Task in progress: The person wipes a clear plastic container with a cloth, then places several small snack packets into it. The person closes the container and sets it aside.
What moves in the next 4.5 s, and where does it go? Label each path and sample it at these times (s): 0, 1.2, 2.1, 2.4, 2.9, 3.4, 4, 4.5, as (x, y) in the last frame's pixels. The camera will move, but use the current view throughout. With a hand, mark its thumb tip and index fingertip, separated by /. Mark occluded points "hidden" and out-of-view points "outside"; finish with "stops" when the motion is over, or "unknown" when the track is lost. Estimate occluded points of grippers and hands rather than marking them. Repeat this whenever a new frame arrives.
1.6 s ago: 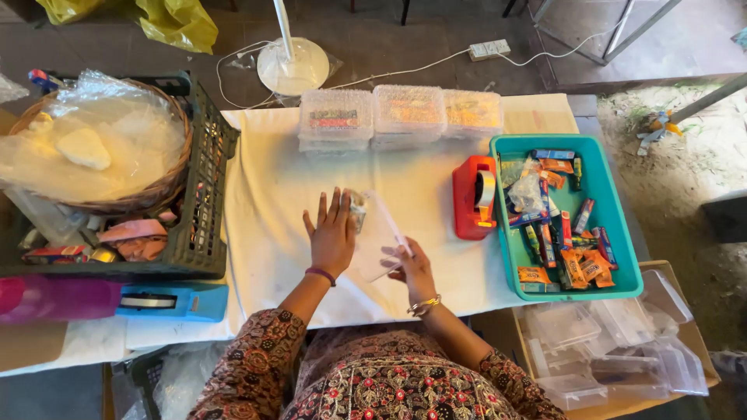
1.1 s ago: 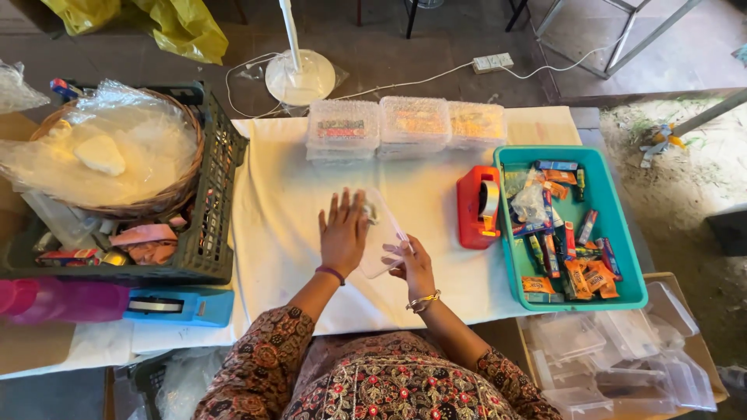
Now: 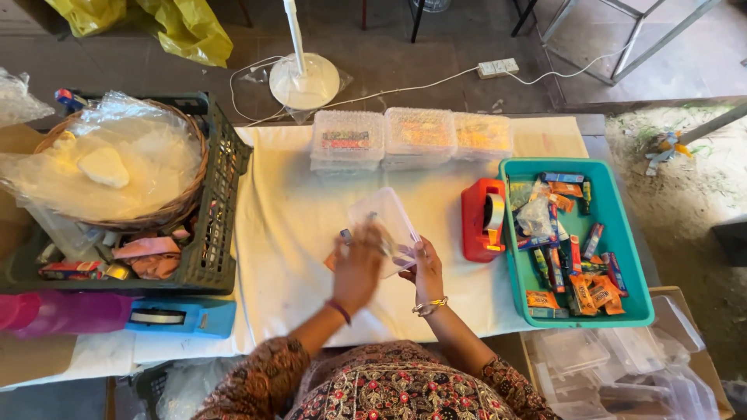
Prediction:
clear plastic container: (385, 231) (375, 241) (375, 243) (387, 244) (373, 239) (354, 242) (344, 232) (350, 236)
small whitish wiping cloth: (379, 236) (384, 236) (400, 259) (373, 248) (359, 245) (347, 241) (361, 264) (367, 245)
left hand: (379, 259)/(379, 248) (387, 252)/(381, 221) (401, 268)/(401, 242) (371, 261)/(368, 234) (355, 256)/(348, 224) (341, 257)/(344, 235) (355, 275)/(357, 241) (363, 257)/(363, 223)
right hand: (420, 243)/(413, 235) (407, 253)/(403, 246) (414, 257)/(407, 252) (422, 255)/(417, 244) (402, 253)/(403, 240) (387, 257)/(386, 245) (376, 247)/(375, 237) (379, 259)/(377, 248)

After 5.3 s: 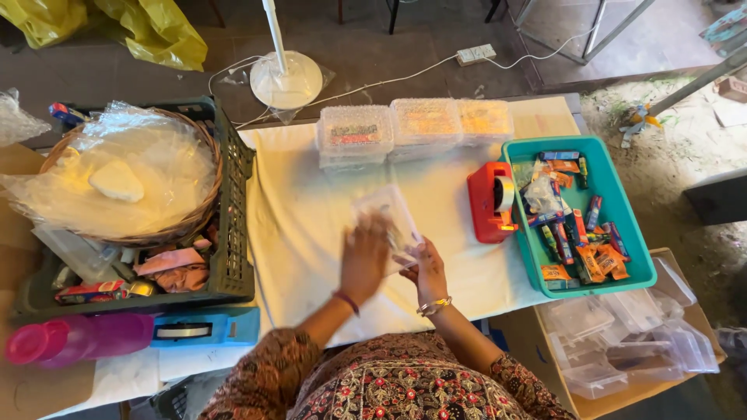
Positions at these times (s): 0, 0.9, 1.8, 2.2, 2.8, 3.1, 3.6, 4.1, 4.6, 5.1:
clear plastic container: (389, 229) (379, 236) (385, 247) (386, 236) (400, 224) (398, 229) (379, 237) (389, 230) (386, 242) (394, 251)
small whitish wiping cloth: (388, 234) (360, 217) (389, 202) (406, 227) (400, 203) (399, 214) (366, 197) (375, 204) (400, 222) (370, 216)
left hand: (386, 247)/(384, 220) (355, 216)/(360, 206) (387, 216)/(387, 186) (408, 248)/(409, 217) (405, 234)/(406, 202) (401, 236)/(399, 199) (365, 198)/(359, 175) (370, 205)/(362, 181) (401, 221)/(404, 194) (367, 215)/(371, 204)
right hand: (423, 243)/(417, 234) (370, 284)/(399, 223) (413, 251)/(384, 237) (419, 245)/(384, 236) (413, 240)/(399, 224) (413, 244)/(403, 227) (390, 260)/(392, 230) (398, 252)/(395, 227) (413, 251)/(388, 245) (405, 270)/(387, 238)

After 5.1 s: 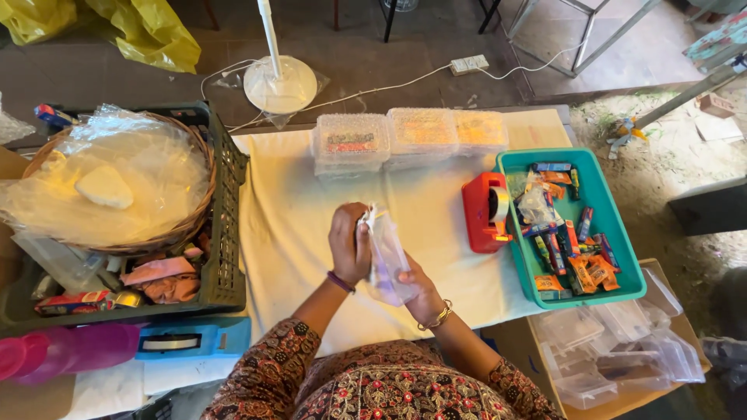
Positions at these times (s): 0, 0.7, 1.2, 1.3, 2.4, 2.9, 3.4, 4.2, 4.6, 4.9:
clear plastic container: (389, 257) (387, 263) (378, 248) (396, 244) (393, 245) (389, 261) (384, 261) (382, 256) (378, 261) (375, 263)
small whitish wiping cloth: (366, 222) (369, 225) (359, 242) (375, 247) (409, 239) (397, 232) (420, 254) (405, 245) (408, 255) (410, 246)
left hand: (363, 221)/(368, 210) (359, 226)/(367, 217) (367, 220)/(356, 206) (370, 227)/(366, 217) (409, 252)/(406, 219) (396, 240)/(388, 207) (383, 253)/(371, 219) (382, 288)/(375, 251) stops
right hand: (400, 275)/(382, 243) (400, 285)/(381, 253) (403, 253)/(405, 231) (413, 238)/(414, 224) (421, 242)/(416, 234) (419, 246)/(407, 239) (408, 252)/(403, 238) (397, 262)/(396, 246) (404, 258)/(407, 245) (416, 255)/(414, 243)

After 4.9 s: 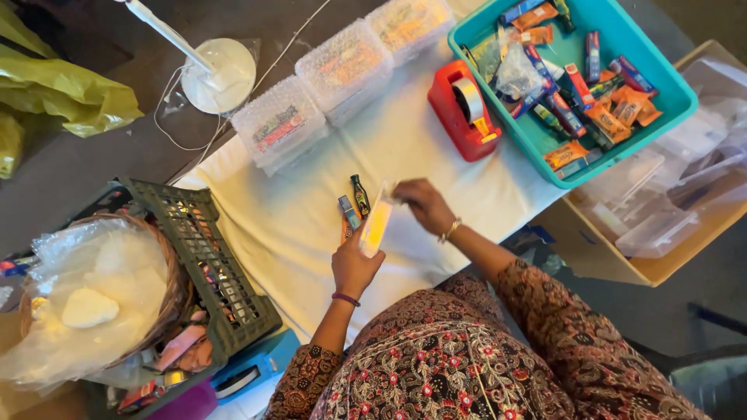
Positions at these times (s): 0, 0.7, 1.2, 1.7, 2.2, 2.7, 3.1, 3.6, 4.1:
clear plastic container: (377, 222) (382, 220) (381, 223) (381, 222) (406, 211) stops
small whitish wiping cloth: (394, 196) (379, 245) (382, 229) (386, 227) (448, 187) (395, 215) (396, 228) (398, 212) (384, 222)
left hand: (383, 253)/(367, 222) (386, 252)/(369, 223) (381, 256)/(367, 225) (379, 258)/(365, 225) (394, 254)/(389, 214) (371, 304)/(351, 278) (353, 335)/(314, 314) (404, 252)/(372, 206) (400, 248)/(371, 207)
right hand: (406, 201)/(396, 192) (389, 242)/(384, 245) (389, 229)/(383, 231) (394, 226)/(386, 229) (459, 179)/(451, 175) (404, 224)/(391, 207) (407, 239)/(392, 222) (400, 222)/(392, 205) (393, 233)/(382, 208)

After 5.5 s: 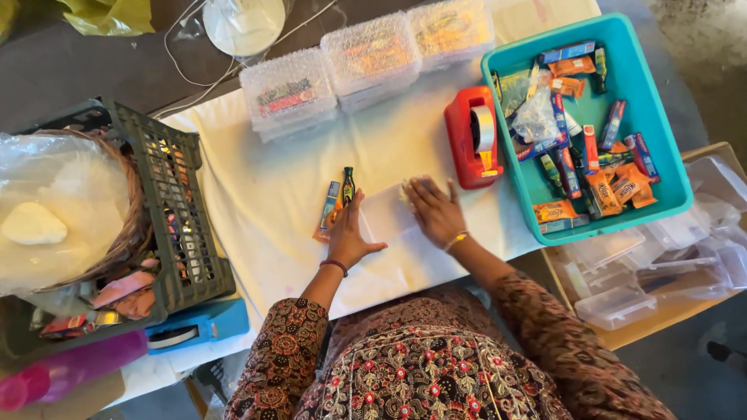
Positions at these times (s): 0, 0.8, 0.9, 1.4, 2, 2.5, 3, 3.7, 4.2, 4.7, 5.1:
small whitish wiping cloth: (407, 192) (370, 232) (389, 227) (373, 232) (368, 224) (392, 200) (429, 214) (372, 234) (389, 202) (425, 217) (421, 210)
left hand: (386, 248)/(356, 189) (380, 248)/(360, 193) (382, 250)/(359, 193) (383, 249)/(361, 194) (383, 251)/(363, 195) (384, 251)/(359, 194) (384, 248)/(358, 194) (382, 252)/(359, 194) (385, 252)/(360, 195) (385, 249)/(370, 200) (384, 249)/(371, 202)
right hand: (415, 211)/(407, 189) (373, 241)/(363, 219) (404, 244)/(384, 226) (385, 247)/(372, 225) (374, 239)/(365, 220) (403, 213)/(392, 201) (432, 228)/(428, 208) (385, 247)/(371, 234) (397, 213)/(386, 202) (427, 228)/(425, 210) (434, 241)/(418, 199)

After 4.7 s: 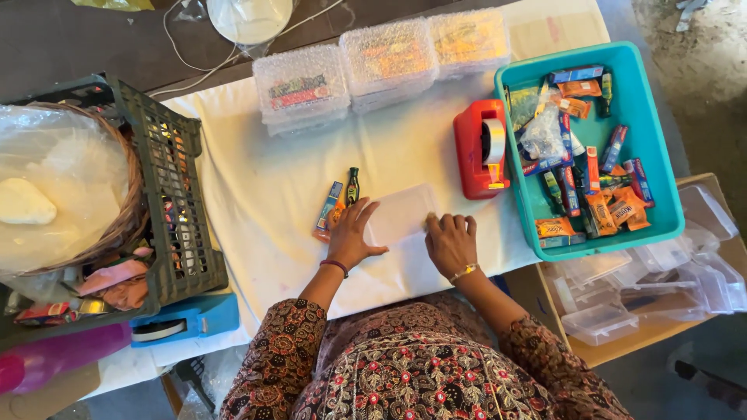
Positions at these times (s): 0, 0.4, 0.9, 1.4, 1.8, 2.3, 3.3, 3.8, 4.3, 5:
small whitish wiping cloth: (430, 223) (426, 216) (422, 207) (419, 198) (370, 218) (374, 233) (387, 207) (425, 198) (426, 230) (407, 239)
left hand: (386, 252)/(375, 202) (385, 252)/(376, 204) (386, 253)/(376, 203) (387, 253)/(366, 194) (385, 256)/(364, 194) (387, 254)/(362, 194) (389, 255)/(366, 198) stops
right hand: (431, 234)/(431, 216) (435, 247)/(423, 205) (430, 249)/(421, 206) (420, 203)/(415, 197) (372, 226)/(367, 223) (376, 234)/(373, 232) (387, 211)/(386, 209) (427, 200)/(425, 199) (428, 234)/(424, 232) (411, 245)/(407, 241)

